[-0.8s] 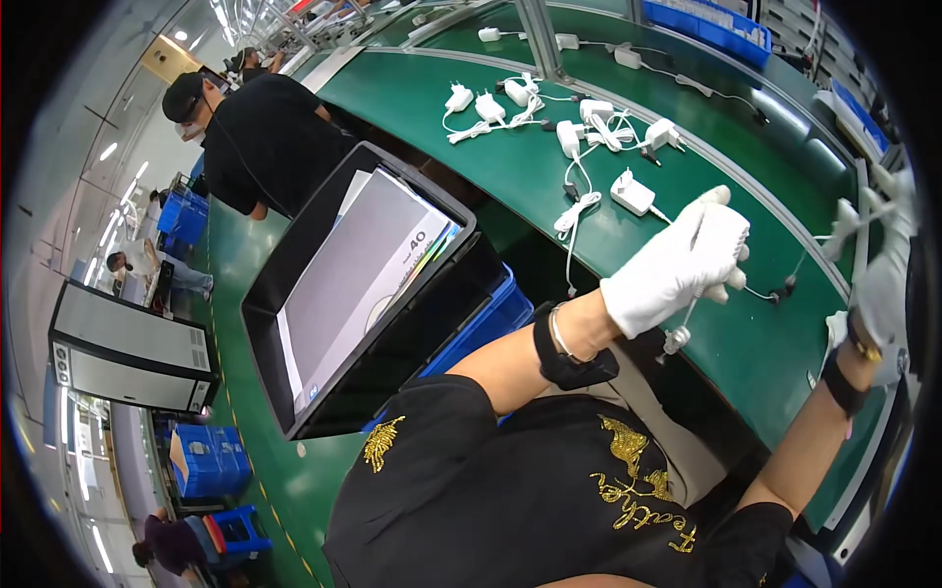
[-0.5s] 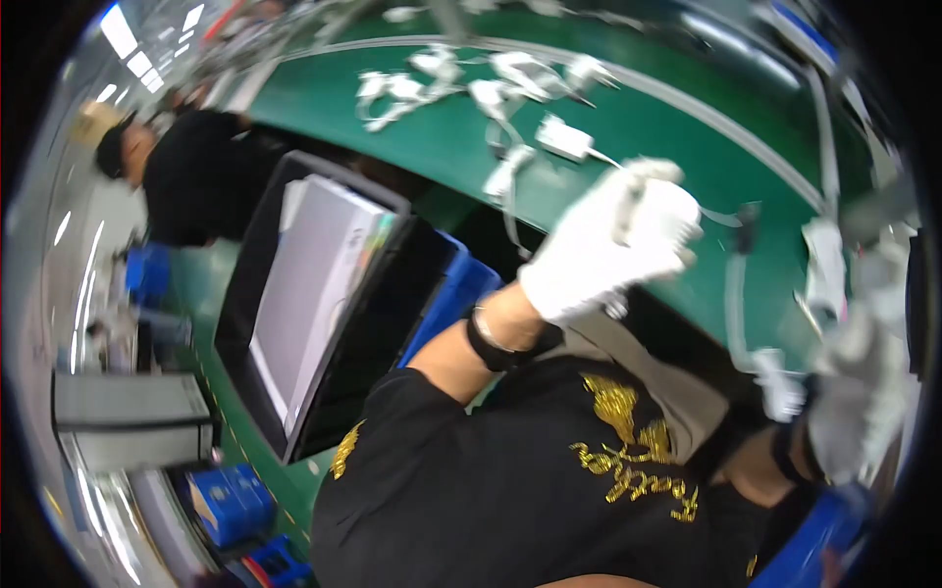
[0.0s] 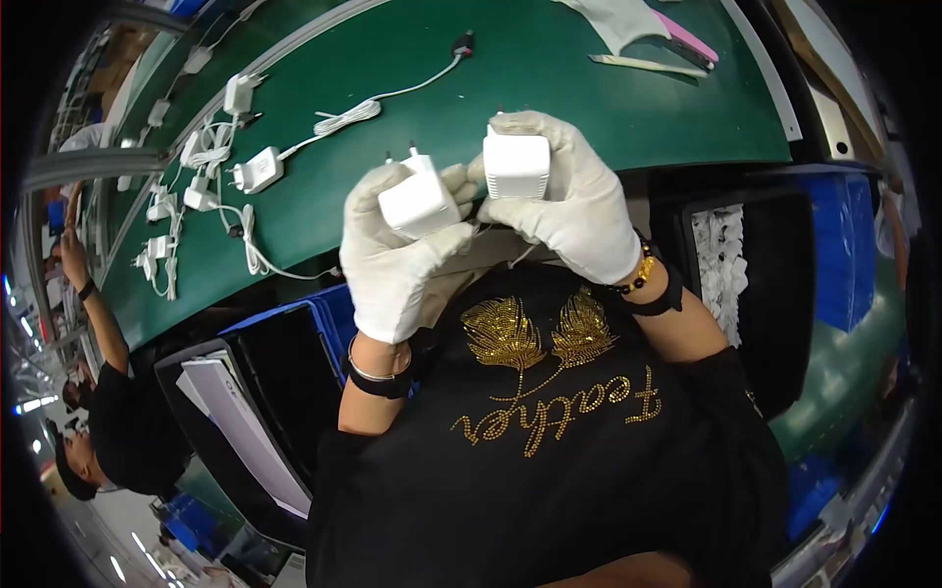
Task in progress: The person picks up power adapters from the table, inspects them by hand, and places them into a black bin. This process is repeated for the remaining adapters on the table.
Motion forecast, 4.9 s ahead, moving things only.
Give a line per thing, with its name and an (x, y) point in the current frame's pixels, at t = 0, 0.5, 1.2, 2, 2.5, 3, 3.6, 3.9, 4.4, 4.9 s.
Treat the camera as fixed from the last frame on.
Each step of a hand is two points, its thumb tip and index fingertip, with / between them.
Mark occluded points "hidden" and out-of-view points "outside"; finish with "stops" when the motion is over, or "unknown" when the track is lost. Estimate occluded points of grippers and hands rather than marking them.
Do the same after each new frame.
white power adapter with cord: (418, 201) (418, 185) (538, 95) (846, 358) hidden hidden hidden hidden hidden hidden
white power adapter with cord: (517, 165) (530, 162) (591, 67) (855, 364) hidden hidden hidden hidden hidden hidden
white power adapter with cord: (259, 171) (259, 171) hidden hidden hidden hidden (255, 189) (251, 214) (240, 199) (378, 182)
white power adapter with cord: (238, 96) (238, 96) (238, 96) (238, 96) (238, 96) (238, 96) (238, 96) (216, 73) (307, 91) (479, 158)
left hand: (467, 233)/(397, 156) (446, 222)/(412, 145) (292, 139)/(237, 117) (241, 136)/(212, 103) (269, 104)/(242, 64) (288, 102)/(225, 81) (229, 202)/(273, 149) (236, 247)/(278, 197) (277, 208)/(254, 176) (441, 214)/(364, 161)
right hand: (492, 206)/(493, 115) (511, 204)/(511, 112) (627, 62)/(524, 37) (855, 360)/(855, 349) (736, 302)/(739, 316) (722, 296)/(731, 298) (681, 66)/(671, 17) (207, 115)/(228, 60) outside (447, 207)/(441, 113)

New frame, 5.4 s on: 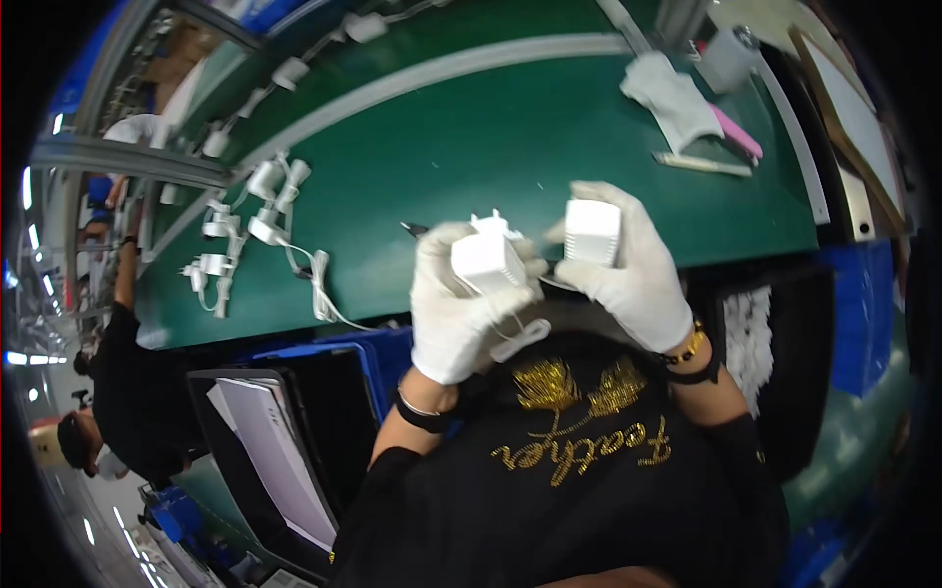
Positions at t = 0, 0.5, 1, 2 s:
white power adapter with cord: (486, 262) (521, 208) (587, 166) (609, 190)
white power adapter with cord: (592, 232) (558, 187) (618, 156) (645, 160)
white power adapter with cord: (266, 228) (266, 228) (266, 228) (428, 113)
white power adapter with cord: (265, 178) (265, 178) (265, 178) (397, 59)
left hand: (530, 292)/(468, 223) (555, 232)/(483, 162) (580, 192)/(562, 103) (460, 122)/(446, 93)
right hand: (555, 281)/(565, 194) (541, 209)/(553, 140) (653, 149)/(602, 120) (688, 144)/(578, 121)

